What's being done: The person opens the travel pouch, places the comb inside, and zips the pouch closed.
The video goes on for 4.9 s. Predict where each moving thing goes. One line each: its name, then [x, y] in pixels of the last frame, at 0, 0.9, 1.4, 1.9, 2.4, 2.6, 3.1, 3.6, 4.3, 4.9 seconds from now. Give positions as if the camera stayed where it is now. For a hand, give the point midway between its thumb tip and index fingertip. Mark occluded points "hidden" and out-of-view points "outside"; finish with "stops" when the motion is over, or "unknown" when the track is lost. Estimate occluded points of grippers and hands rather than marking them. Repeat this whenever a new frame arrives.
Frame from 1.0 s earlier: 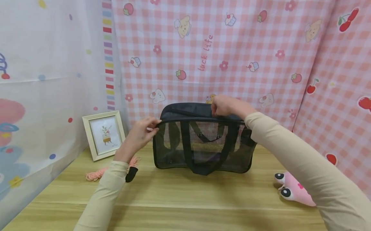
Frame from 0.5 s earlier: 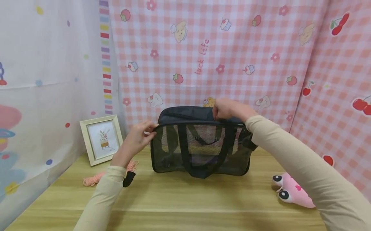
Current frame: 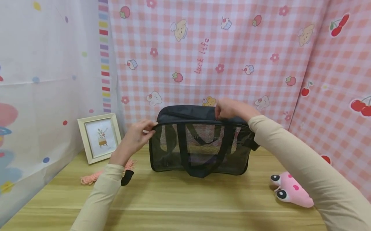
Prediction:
right hand: [216, 118] [224, 119] [226, 120] [227, 120] [228, 120] [229, 121] [232, 121] [236, 122] [241, 121] [247, 123]

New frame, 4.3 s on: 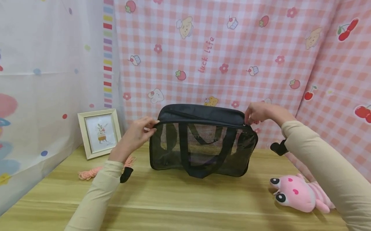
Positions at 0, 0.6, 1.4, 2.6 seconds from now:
right hand: [243, 123] [250, 125] [250, 132] [253, 144]

